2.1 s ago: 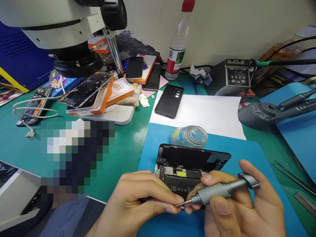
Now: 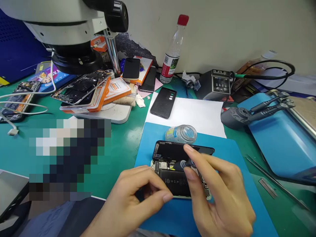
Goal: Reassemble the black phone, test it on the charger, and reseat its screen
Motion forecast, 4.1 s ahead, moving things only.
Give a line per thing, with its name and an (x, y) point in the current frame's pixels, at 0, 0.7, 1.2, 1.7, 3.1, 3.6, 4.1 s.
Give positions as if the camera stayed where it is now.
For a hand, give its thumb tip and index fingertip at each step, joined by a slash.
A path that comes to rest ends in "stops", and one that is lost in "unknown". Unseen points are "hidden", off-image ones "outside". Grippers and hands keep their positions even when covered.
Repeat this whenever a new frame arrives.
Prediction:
black phone: (177, 172) (184, 179) (185, 189) (189, 198) (187, 189) outside outside
gray precision screwdriver: (188, 164) hidden (299, 197) hidden hidden hidden hidden
left hand: (170, 191)/(165, 200) (160, 147)/(160, 137) (163, 170)/(162, 164) (159, 195)/(171, 170) (172, 196)/(184, 183) (183, 234)/(190, 234) outside
right hand: (191, 167)/(187, 147) (264, 182)/(281, 159) (252, 174)/(240, 161) (248, 210)/(228, 191) (239, 203)/(217, 187) outside/(238, 224) unknown

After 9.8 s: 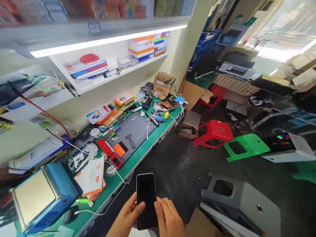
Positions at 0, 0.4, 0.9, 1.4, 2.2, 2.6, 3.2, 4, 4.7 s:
black phone: (147, 201) (141, 143) (136, 131) (138, 124) (140, 122) (139, 126) (139, 128) stops
left hand: (146, 202)/(150, 192) (141, 141)/(142, 142) (136, 130)/(135, 129) (138, 123)/(139, 123) (140, 120)/(139, 123) (139, 123)/(139, 124) (134, 128)/(138, 128) (135, 129)/(136, 130) (135, 129)/(136, 130)
right hand: (159, 206)/(153, 200) (155, 138)/(148, 134) (147, 130)/(146, 131) (146, 121)/(146, 123) (147, 123)/(146, 125) (148, 127)/(144, 126) (148, 126)/(144, 127) (148, 125)/(144, 126) (145, 125)/(145, 127)

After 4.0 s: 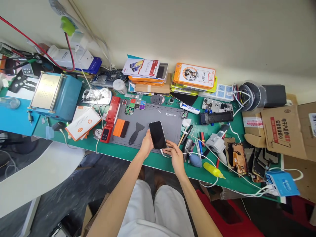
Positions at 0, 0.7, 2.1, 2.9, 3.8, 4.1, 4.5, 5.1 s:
black phone: (158, 135) (157, 136) (159, 135) (159, 135) (120, 140) (81, 203) (27, 228) outside
white charging cable: (197, 154) (197, 155) (196, 155) (196, 154) (197, 161) (178, 159) (141, 143) (141, 143)
left hand: (154, 130)/(156, 130) (153, 130)/(155, 129) (156, 131)/(158, 131) (157, 131)/(159, 132) (121, 141)/(123, 136) (76, 202)/(80, 184) outside/(39, 202) outside
right hand: (170, 148)/(166, 141) (169, 142)/(167, 141) (168, 142)/(166, 141) (168, 142)/(166, 141) (172, 148)/(172, 139) (158, 134)/(168, 118) (117, 188)/(124, 174) outside

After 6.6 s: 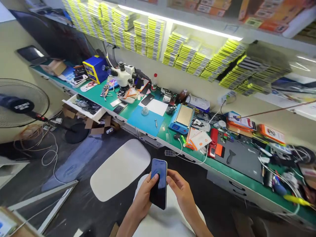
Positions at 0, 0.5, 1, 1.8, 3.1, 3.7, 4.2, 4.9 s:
black phone: (159, 184) (185, 184) (203, 187) (208, 195) (196, 181) (208, 189) (262, 230) outside
left hand: (158, 173)/(162, 168) (184, 177)/(187, 172) (203, 182)/(200, 173) (206, 184)/(204, 181) (187, 172)/(189, 169) (199, 176)/(208, 179) (254, 210)/(254, 213) outside
right hand: (167, 176)/(163, 172) (193, 179)/(187, 175) (212, 180)/(204, 179) (216, 172)/(207, 179) (207, 183)/(195, 182) (224, 192)/(211, 200) outside/(258, 230) outside

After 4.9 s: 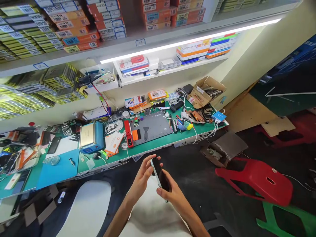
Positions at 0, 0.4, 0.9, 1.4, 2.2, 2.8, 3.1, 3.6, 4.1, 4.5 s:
black phone: (160, 178) (157, 162) (148, 148) (150, 141) (160, 141) (167, 139) (160, 131) (160, 124) (158, 122) (157, 121)
left hand: (152, 165)/(155, 156) (149, 150)/(151, 147) (142, 137)/(147, 135) (144, 130)/(148, 130) (160, 135)/(157, 134) (164, 134)/(164, 135) (158, 128)/(159, 129) (158, 122)/(158, 121) (157, 119)/(156, 120) (156, 118)/(154, 118)
right hand: (157, 187)/(156, 168) (153, 172)/(155, 157) (143, 154)/(148, 146) (145, 144)/(149, 141) (168, 132)/(168, 132) (163, 115)/(164, 114) (162, 117)/(162, 115) (166, 124)/(166, 126) (165, 123)/(165, 125) (164, 122)/(164, 124)

